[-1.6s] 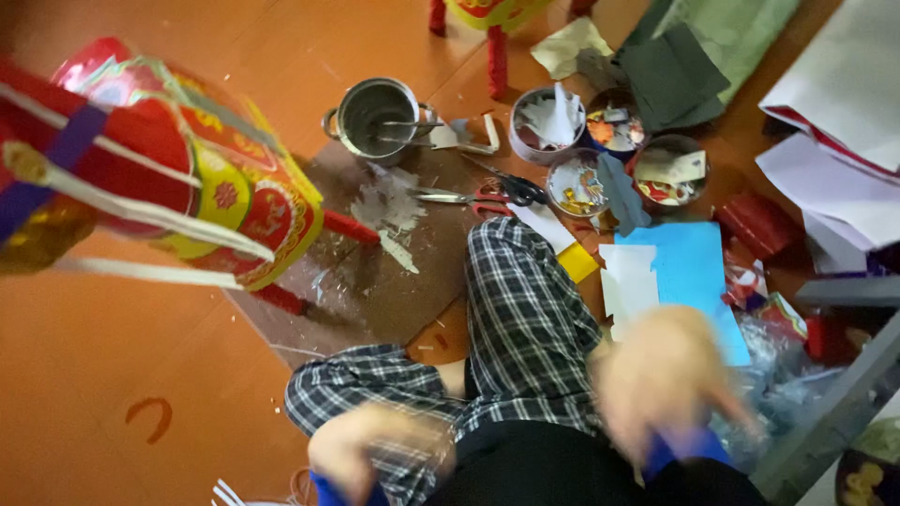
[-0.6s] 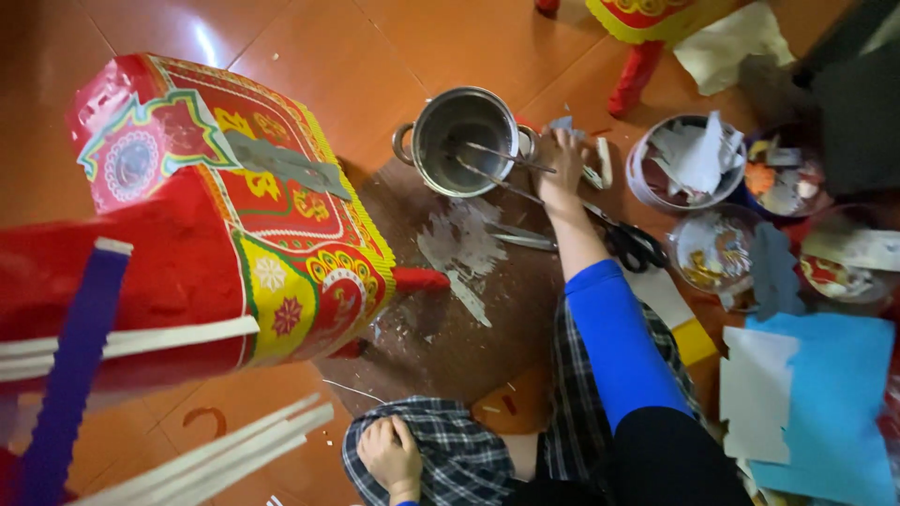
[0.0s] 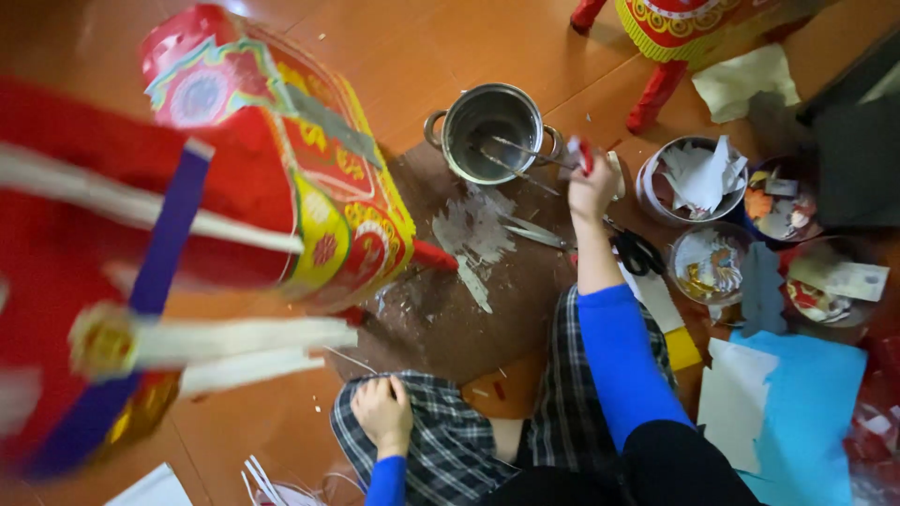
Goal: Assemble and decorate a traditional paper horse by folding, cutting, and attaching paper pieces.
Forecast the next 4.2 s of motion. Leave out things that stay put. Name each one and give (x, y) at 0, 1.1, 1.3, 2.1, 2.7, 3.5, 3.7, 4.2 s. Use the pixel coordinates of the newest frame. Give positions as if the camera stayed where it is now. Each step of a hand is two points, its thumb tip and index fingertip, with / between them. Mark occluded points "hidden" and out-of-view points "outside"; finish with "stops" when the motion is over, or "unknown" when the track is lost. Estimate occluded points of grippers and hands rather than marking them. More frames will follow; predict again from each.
red paper triangle with white back: (581, 155) (417, 420) (416, 428) (427, 422) (415, 428) (434, 459) (427, 455) (438, 457)
left hand: (394, 378)/(392, 385) (417, 411)/(419, 397) (410, 412)/(413, 399) (415, 406)/(418, 397) (403, 407)/(404, 396) (411, 410)/(409, 393) (417, 419)/(418, 402) (428, 437)/(414, 402)
right hand: (587, 167)/(581, 146) (425, 419)/(419, 408) (424, 427)/(411, 423) (437, 419)/(437, 415) (426, 416)/(419, 413) (437, 487)/(438, 477) (437, 431)/(437, 423) (436, 420)/(420, 413)

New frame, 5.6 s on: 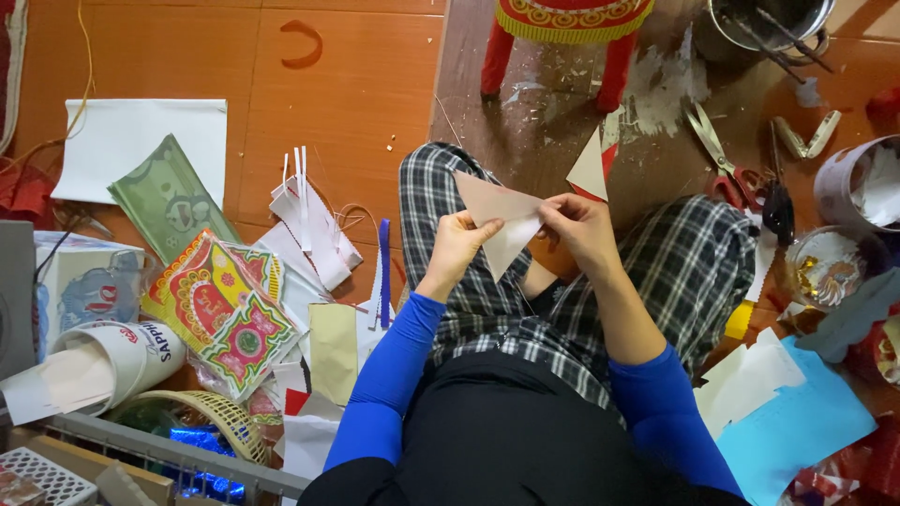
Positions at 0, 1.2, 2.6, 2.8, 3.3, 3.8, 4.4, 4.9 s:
red paper triangle with white back: (499, 219) (502, 257) (524, 229) (520, 225) (503, 220) (498, 251) (518, 223) (519, 224)
left hand: (505, 224)/(497, 222) (482, 250)/(499, 243) (501, 226)/(507, 225) (496, 219)/(504, 221) (490, 223)/(509, 199) (509, 241)/(521, 243) (522, 231)/(520, 243) (516, 232)/(514, 250)
right hand: (541, 211)/(541, 210) (551, 228)/(548, 231) (553, 191)/(555, 197) (556, 191)/(554, 195) (544, 218)/(541, 203) (535, 232)/(520, 241) (525, 215)/(525, 211) (531, 210)/(526, 209)

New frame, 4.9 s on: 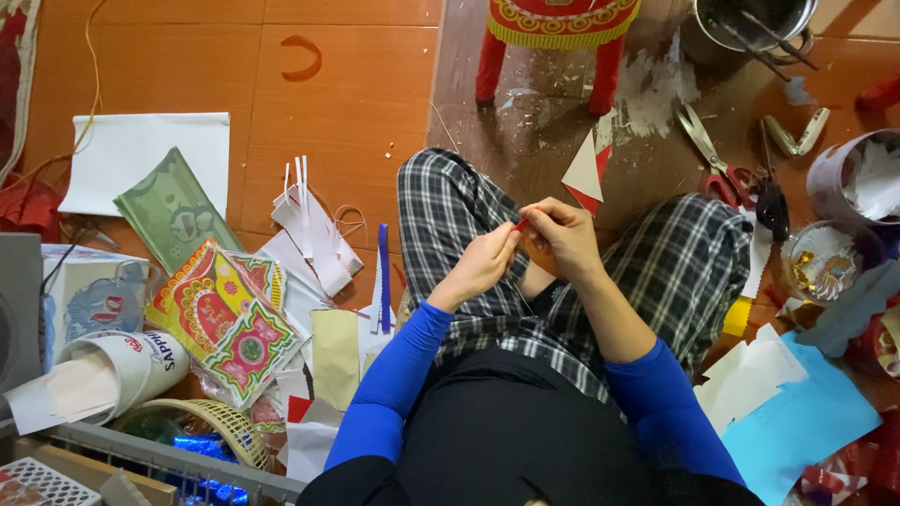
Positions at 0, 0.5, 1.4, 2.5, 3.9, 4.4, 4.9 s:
red paper triangle with white back: (519, 226) (513, 240) (505, 215) (511, 197) (527, 228) (536, 195) (510, 190)
red paper triangle with white back: hidden hidden hidden (511, 211) (586, 243) stops
left hand: (516, 234)/(514, 252) (521, 230)/(523, 221) (495, 224)/(492, 198) (471, 208)/(466, 198) (506, 219)/(522, 219) (514, 205)/(515, 203) (480, 197)/(479, 197)
right hand: (530, 212)/(525, 212) (525, 216)/(523, 215) (513, 222)/(520, 185) (523, 219)/(538, 227) (529, 246)/(525, 227) (543, 202)/(544, 202) (532, 193)/(531, 189)

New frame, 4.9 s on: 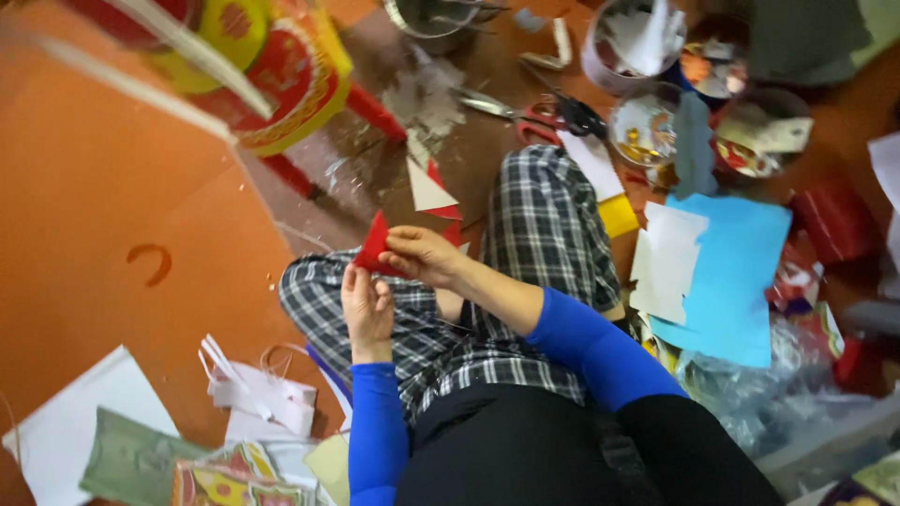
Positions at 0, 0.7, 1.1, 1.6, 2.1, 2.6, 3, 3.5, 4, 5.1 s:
small cream stapler: (553, 49) (553, 49) (553, 49) (553, 49) (553, 49) (569, 77) (596, 48) (488, 190) (448, 251) (506, 243)
red paper triangle with white back: (375, 247) (384, 274) (398, 260) (418, 256) (399, 219) (406, 257) (415, 263) (404, 252) (411, 262) (339, 236)
red paper triangle with white back: (454, 233) (454, 233) (454, 233) (454, 233) (454, 233) (454, 233) (454, 233) (454, 233) hidden (492, 273)
left hand: (357, 269)/(357, 269) (366, 278)/(370, 273) (393, 265)/(379, 243) (397, 248)/(396, 230) (383, 250)/(390, 246) (393, 266)/(395, 273) (405, 275)/(408, 279) (402, 265)/(405, 266) (398, 275)/(399, 269) (480, 283)/(478, 277)
right hand: (392, 239)/(391, 236) (390, 266)/(384, 263) (395, 271)/(397, 265) (417, 261)/(415, 252) (420, 239)/(412, 214) (571, 66)/(604, 14) (596, 25)/(613, 18) (446, 208)/(450, 191) (408, 283)/(415, 277) (450, 234)/(459, 234)

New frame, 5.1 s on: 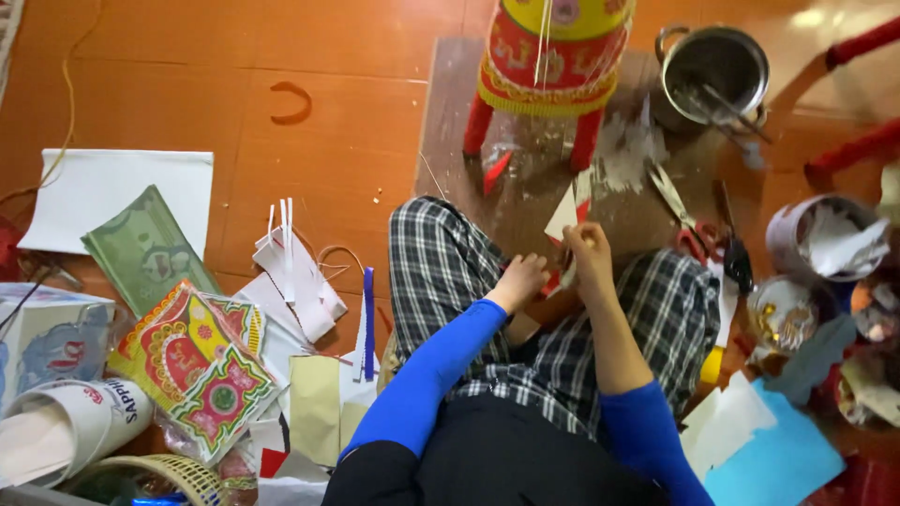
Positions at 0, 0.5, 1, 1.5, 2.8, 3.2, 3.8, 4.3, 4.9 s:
small cream stapler: (571, 267) (553, 266) (555, 268) (552, 272) (552, 241) (537, 253) (591, 220) (616, 200) (630, 207)
red paper triangle with white back: (550, 282) (539, 231) (532, 233) (531, 250) (542, 209) (563, 233) (523, 192) (517, 157) (517, 157)
red paper triangle with white back: (582, 211) (582, 211) (582, 211) (582, 211) (582, 211) (582, 211) (582, 211) (582, 211) (557, 214)
red paper triangle with white back: (564, 215) (564, 215) (564, 215) (564, 215) (564, 215) (564, 215) (564, 215) (564, 215) (548, 224)
left hand: (538, 283)/(541, 278) (538, 239)/(531, 223) (514, 221)/(517, 222) (525, 236)/(526, 215) (512, 228)/(511, 223) (512, 241)/(522, 235) (495, 219)/(494, 212) (560, 231)/(544, 214) (542, 230)/(535, 220)
right hand: (566, 226)/(573, 231) (547, 221)/(548, 222) (562, 224)/(555, 225) (524, 244)/(528, 235) (542, 233)/(548, 222) (523, 255)/(529, 247) (591, 221)/(581, 216) (600, 207)/(625, 194) (557, 221)/(563, 220)

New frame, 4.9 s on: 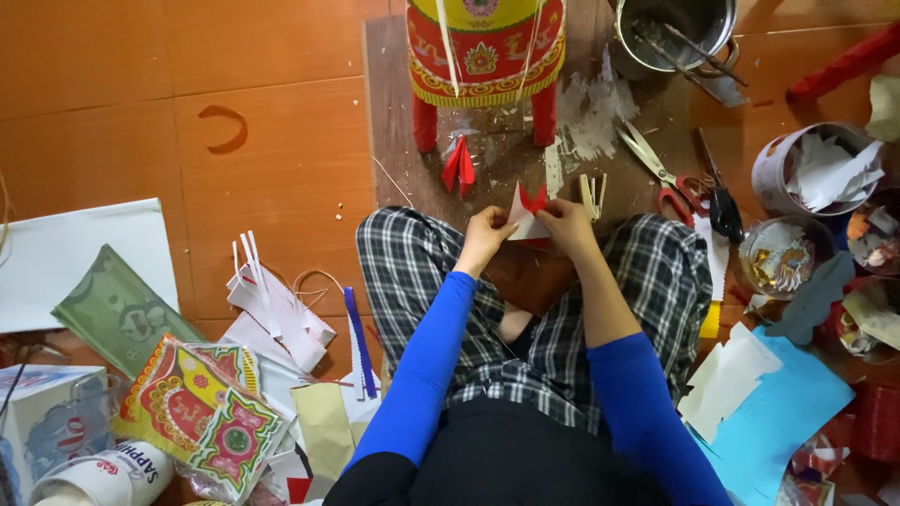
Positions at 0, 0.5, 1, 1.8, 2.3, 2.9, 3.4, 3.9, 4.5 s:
red paper triangle with white back: (533, 205) (488, 262) (480, 286) (447, 293) (456, 318) (476, 285) (481, 286) (480, 300) (472, 292)
red paper triangle with white back: (525, 219) (510, 260) (504, 254) (503, 236) stops
left hand: (520, 225)/(511, 215) (495, 218)/(496, 212) (510, 233)/(513, 226) (477, 247)/(488, 224) (482, 264)/(494, 266) (490, 254)/(488, 266) (492, 254)/(491, 271) (490, 264)/(494, 277) (479, 264)/(477, 235)
right hand: (533, 214)/(540, 211) (498, 224)/(507, 225) (522, 214)/(523, 211) (531, 228)/(535, 217) (503, 250)/(495, 252) (495, 231)/(493, 227) (497, 225)/(494, 228) (504, 216)/(509, 224) (532, 203)/(533, 207)

